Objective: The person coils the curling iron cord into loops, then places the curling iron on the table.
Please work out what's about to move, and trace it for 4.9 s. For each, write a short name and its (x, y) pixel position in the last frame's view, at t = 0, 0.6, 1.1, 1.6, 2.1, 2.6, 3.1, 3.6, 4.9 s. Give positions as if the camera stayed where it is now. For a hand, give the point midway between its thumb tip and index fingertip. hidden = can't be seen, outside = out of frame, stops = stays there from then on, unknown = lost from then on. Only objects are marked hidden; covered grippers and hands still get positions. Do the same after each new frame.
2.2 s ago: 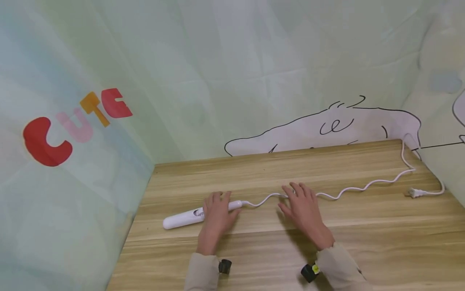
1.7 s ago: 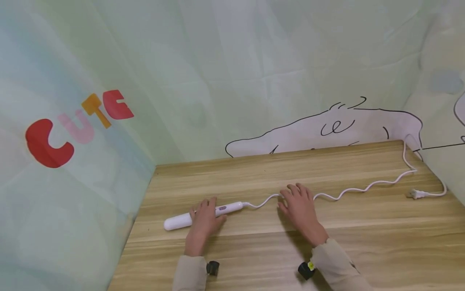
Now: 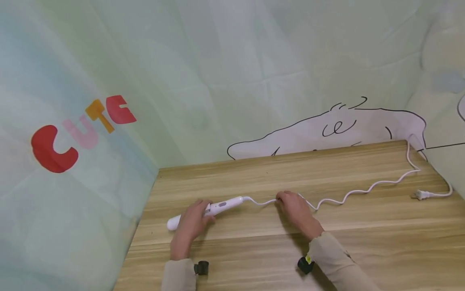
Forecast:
white curling iron with power cord: (206, 211) (218, 208) (225, 215) (227, 221) (224, 218) (219, 209) (216, 204) (216, 200) (225, 212)
left hand: (206, 209) (218, 208) (225, 216) (228, 221) (224, 219) (220, 210) (217, 205) (217, 200) (227, 216)
right hand: (267, 200) (262, 202) (256, 205) (251, 201) (247, 202) (246, 210) (247, 216) (250, 210) (259, 206)

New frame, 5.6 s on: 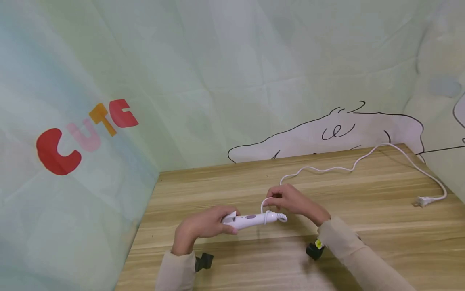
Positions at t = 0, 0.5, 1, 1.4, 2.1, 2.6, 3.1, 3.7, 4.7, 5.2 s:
white curling iron with power cord: (230, 223) (228, 223) (222, 215) (222, 214) (222, 217) (227, 222) (229, 228) (227, 222) (224, 214) (228, 218)
left hand: (231, 225) (227, 224) (220, 217) (221, 216) (222, 219) (228, 225) (228, 231) (225, 225) (222, 217) (228, 221)
right hand: (256, 204) (251, 202) (247, 215) (247, 226) (248, 218) (255, 207) (253, 198) (250, 206) (246, 228) (254, 215)

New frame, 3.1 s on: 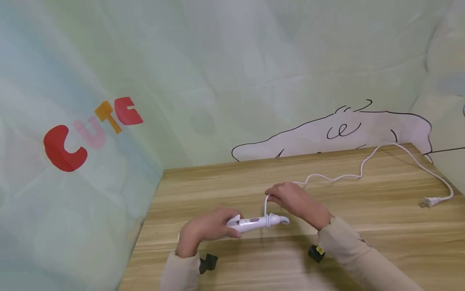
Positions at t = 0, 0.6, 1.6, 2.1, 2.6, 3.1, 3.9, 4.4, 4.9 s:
white curling iron with power cord: (233, 226) (231, 220) (228, 212) (232, 217) (235, 221) (235, 223) (236, 220) (233, 214) (232, 211)
left hand: (232, 229) (229, 223) (227, 215) (232, 219) (234, 223) (235, 224) (235, 221) (232, 215) (231, 212)
right hand: (257, 197) (254, 204) (250, 226) (258, 214) (259, 205) (258, 203) (254, 199) (254, 208) (250, 222)

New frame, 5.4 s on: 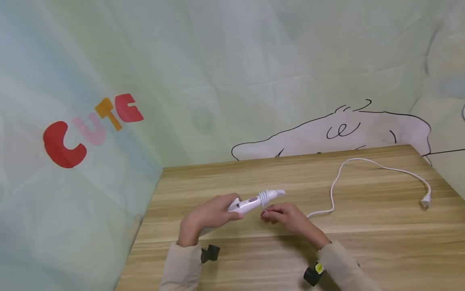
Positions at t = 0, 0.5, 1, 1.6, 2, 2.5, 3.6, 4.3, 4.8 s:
white curling iron with power cord: (234, 210) (237, 216) (242, 221) (238, 215) (233, 210) (234, 209) (239, 221) (238, 216) (233, 209)
left hand: (233, 211) (236, 217) (240, 223) (237, 216) (232, 211) (233, 211) (237, 223) (234, 218) (231, 211)
right hand: (254, 214) (262, 207) (258, 200) (255, 208) (252, 218) (249, 219) (255, 199) (251, 201) (250, 213)

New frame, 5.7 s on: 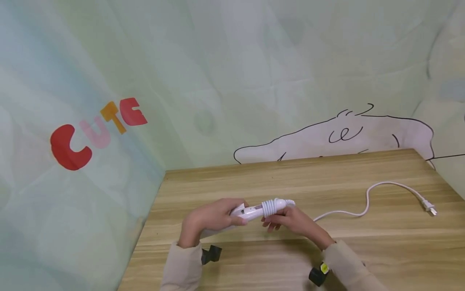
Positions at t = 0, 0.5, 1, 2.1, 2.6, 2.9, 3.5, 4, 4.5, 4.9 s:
white curling iron with power cord: (238, 217) (242, 224) (249, 229) (241, 214) (241, 216) (242, 220) (245, 228) (248, 227) (242, 216) (240, 213)
left hand: (239, 217) (243, 226) (246, 231) (238, 215) (240, 217) (242, 221) (244, 230) (245, 229) (240, 219) (238, 214)
right hand: (256, 216) (263, 213) (261, 210) (255, 225) (253, 224) (255, 221) (262, 207) (259, 208) (254, 217) (252, 227)

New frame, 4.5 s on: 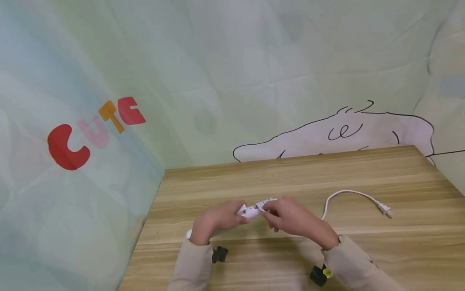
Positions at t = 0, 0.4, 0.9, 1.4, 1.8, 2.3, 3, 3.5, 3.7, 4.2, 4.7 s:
white curling iron with power cord: (241, 215) (239, 212) (240, 215) (242, 222) (246, 232) (248, 229) (239, 207) (238, 207) (240, 207) (246, 217) (250, 229)
left hand: (239, 217) (237, 213) (239, 215) (240, 224) (244, 234) (244, 231) (236, 209) (235, 208) (237, 209) (245, 219) (249, 230)
right hand: (253, 216) (250, 225) (250, 220) (261, 214) (259, 204) (258, 202) (253, 212) (249, 219) (250, 220) (259, 217) (262, 212)

